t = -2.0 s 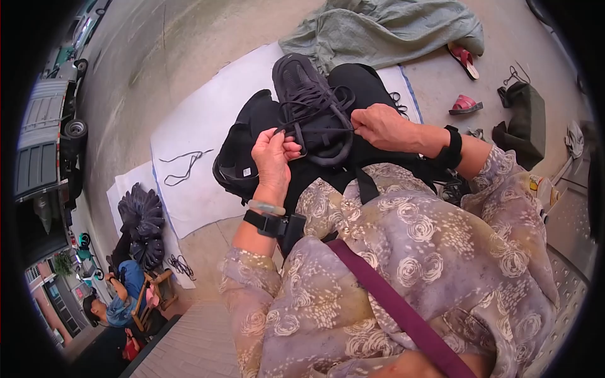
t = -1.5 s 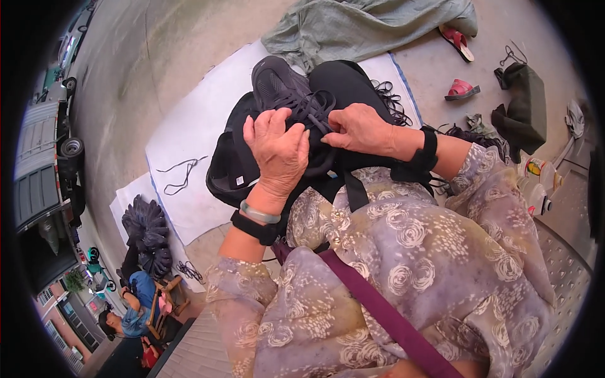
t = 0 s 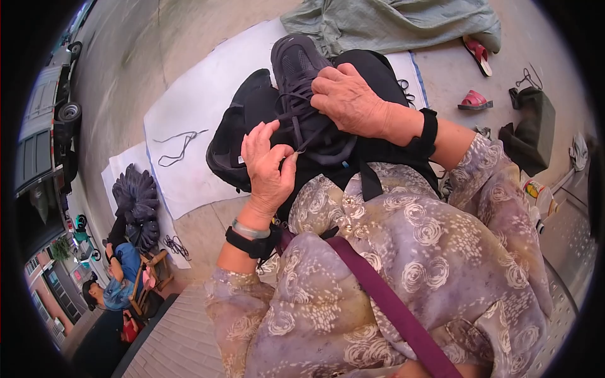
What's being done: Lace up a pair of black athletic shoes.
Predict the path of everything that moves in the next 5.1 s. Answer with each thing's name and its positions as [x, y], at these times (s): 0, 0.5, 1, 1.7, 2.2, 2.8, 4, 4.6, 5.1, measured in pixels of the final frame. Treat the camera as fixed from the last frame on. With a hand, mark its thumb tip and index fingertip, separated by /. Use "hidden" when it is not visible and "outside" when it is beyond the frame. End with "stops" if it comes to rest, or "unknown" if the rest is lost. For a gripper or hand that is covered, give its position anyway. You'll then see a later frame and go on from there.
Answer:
black athletic shoe upper: [304, 94] [304, 92] [311, 94] [310, 96] [310, 96] [310, 96] [289, 82] hidden hidden
black shoelace: [297, 106] [300, 96] [318, 93] [313, 94] [296, 111] [296, 111] [296, 111] hidden hidden
black athletic shoe upper: [232, 137] [232, 137] [232, 137] [232, 137] [232, 137] [248, 136] [209, 132] [308, 82] [300, 84]
left hand: [291, 157]/[289, 155] [292, 148]/[285, 148] [298, 121]/[294, 107] [277, 125]/[275, 122] [217, 161]/[220, 160] [233, 161]/[231, 159] [231, 184]/[224, 172] [340, 149]/[334, 128] [273, 135]/[270, 120]
right hand: [328, 111]/[323, 108] [331, 110]/[327, 106] [353, 108]/[351, 105] [350, 101]/[350, 94] [386, 79]/[383, 77] [416, 84]/[412, 82] [346, 98]/[345, 79] [361, 88]/[360, 73] [333, 120]/[335, 97]

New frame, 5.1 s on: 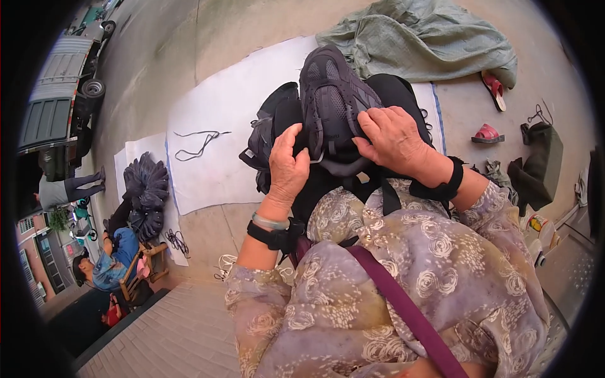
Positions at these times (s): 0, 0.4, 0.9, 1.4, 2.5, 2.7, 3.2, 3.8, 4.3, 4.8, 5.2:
black athletic shoe upper: [336, 106] [334, 103] [335, 113] [335, 109] [335, 138] [327, 154] [313, 167] [348, 132] [345, 99] stops
black shoelace: hidden hidden hidden hidden hidden [416, 122] [414, 136] [427, 101] [435, 71] outside [348, 89]
left hand: [302, 148]/[301, 133] [267, 107]/[256, 121] [297, 59]/[293, 73] [309, 147]/[299, 144] [314, 175]/[307, 165] [310, 198]/[300, 180] [322, 224]/[310, 187] [338, 188]/[316, 172] [432, 88]/[389, 15] [324, 83]/[335, 95] [348, 97]/[344, 97]
right hand: [359, 142]/[364, 122] [373, 157]/[373, 144] [381, 177]/[386, 170] [374, 148]/[380, 141] [426, 94]/[421, 97] [425, 125]/[421, 125] [400, 139]/[402, 141] [433, 90]/[433, 89] [435, 62]/[443, 60] unknown

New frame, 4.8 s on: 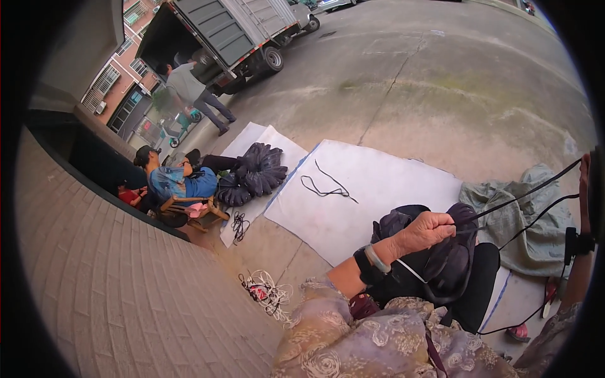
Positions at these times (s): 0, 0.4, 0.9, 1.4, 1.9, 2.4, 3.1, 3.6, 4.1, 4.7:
black shoelace: [520, 197] [465, 244] [480, 252] [472, 258] [463, 262] [463, 251] [460, 247] [453, 252] [461, 251] [455, 243]
left hand: [462, 236]/[461, 243] [462, 248]/[459, 246] [448, 255]/[445, 254] [469, 263]/[466, 261] [458, 264]/[456, 263] [454, 250]/[455, 242] [452, 255]/[454, 245] [450, 255]/[454, 245] [461, 250]/[459, 248] [374, 212]/[371, 210]
right hand: [590, 177]/[591, 172] [464, 246]/[462, 244] [506, 250]/[508, 253] [469, 260]/[468, 257] [467, 265]/[468, 257] [469, 258]/[470, 254] [465, 257]/[465, 258] [456, 256]/[460, 256] [463, 255]/[463, 256] [483, 258]/[482, 248]

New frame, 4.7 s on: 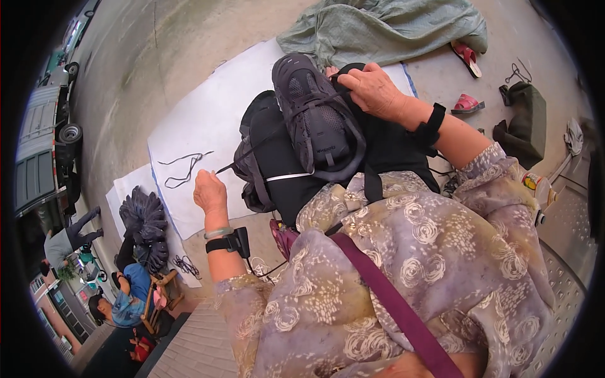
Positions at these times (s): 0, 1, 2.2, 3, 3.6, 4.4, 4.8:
black shoelace: [307, 107] [317, 106] [319, 112] [314, 105] [313, 103] [308, 103] [307, 105]
left hand: [213, 170]/[209, 172] [52, 186]/[53, 185] [89, 180]/[88, 198] [298, 126]/[293, 127] [297, 124]/[290, 127] [273, 110]/[275, 114] [208, 128]/[223, 129]

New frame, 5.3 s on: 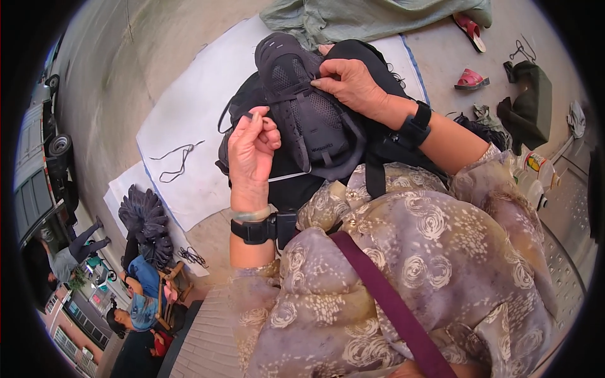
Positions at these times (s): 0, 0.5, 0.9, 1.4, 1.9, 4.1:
black shoelace: [288, 94] [292, 93] [282, 95] [288, 98] [288, 97] [323, 91]
left hand: [250, 113]/[259, 111] [274, 96]/[272, 88] [276, 95]/[268, 83] [289, 101]/[269, 92] [287, 114]/[279, 112] [279, 108]/[274, 94]
right hand: [314, 82]/[326, 80] [315, 88]/[320, 76] [309, 130]/[300, 107] [309, 104]/[298, 93] [295, 106]/[295, 99] [491, 148]/[494, 145]

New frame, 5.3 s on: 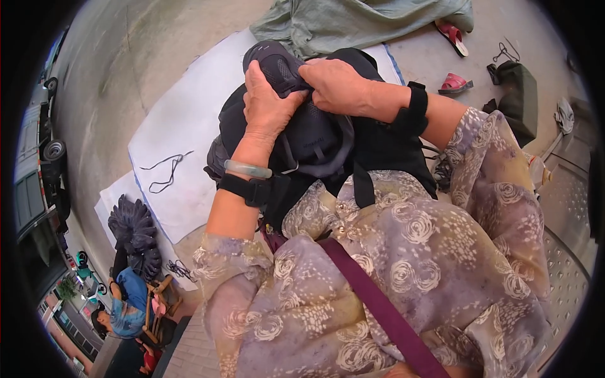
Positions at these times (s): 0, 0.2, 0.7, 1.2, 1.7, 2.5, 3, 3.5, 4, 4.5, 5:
black athletic shoe upper: [304, 113] [310, 114] [312, 110] [307, 108] [300, 102] [297, 105] [293, 109] stops
black shoelace: [302, 87] [307, 88] [307, 84] [301, 73] [294, 88] [283, 93] [283, 97] [283, 93] [281, 103] [278, 98] [272, 101]
left hand: [302, 94]/[255, 62] [302, 92]/[261, 61] [297, 89]/[280, 61] [297, 80]/[297, 79] [272, 132]/[268, 140] [98, 311]/[90, 288] [108, 313]/[111, 305] [139, 313]/[148, 309] [125, 277]/[126, 274] [120, 217]/[115, 207] [175, 148]/[174, 132]
right hand: [319, 91]/[314, 81] [323, 91]/[315, 81] [325, 86]/[311, 79] [312, 77]/[300, 74] [325, 86]/[315, 64] [304, 72]/[293, 71] [302, 66]/[299, 66] [316, 42]/[305, 41] [466, 78]/[453, 75] unknown

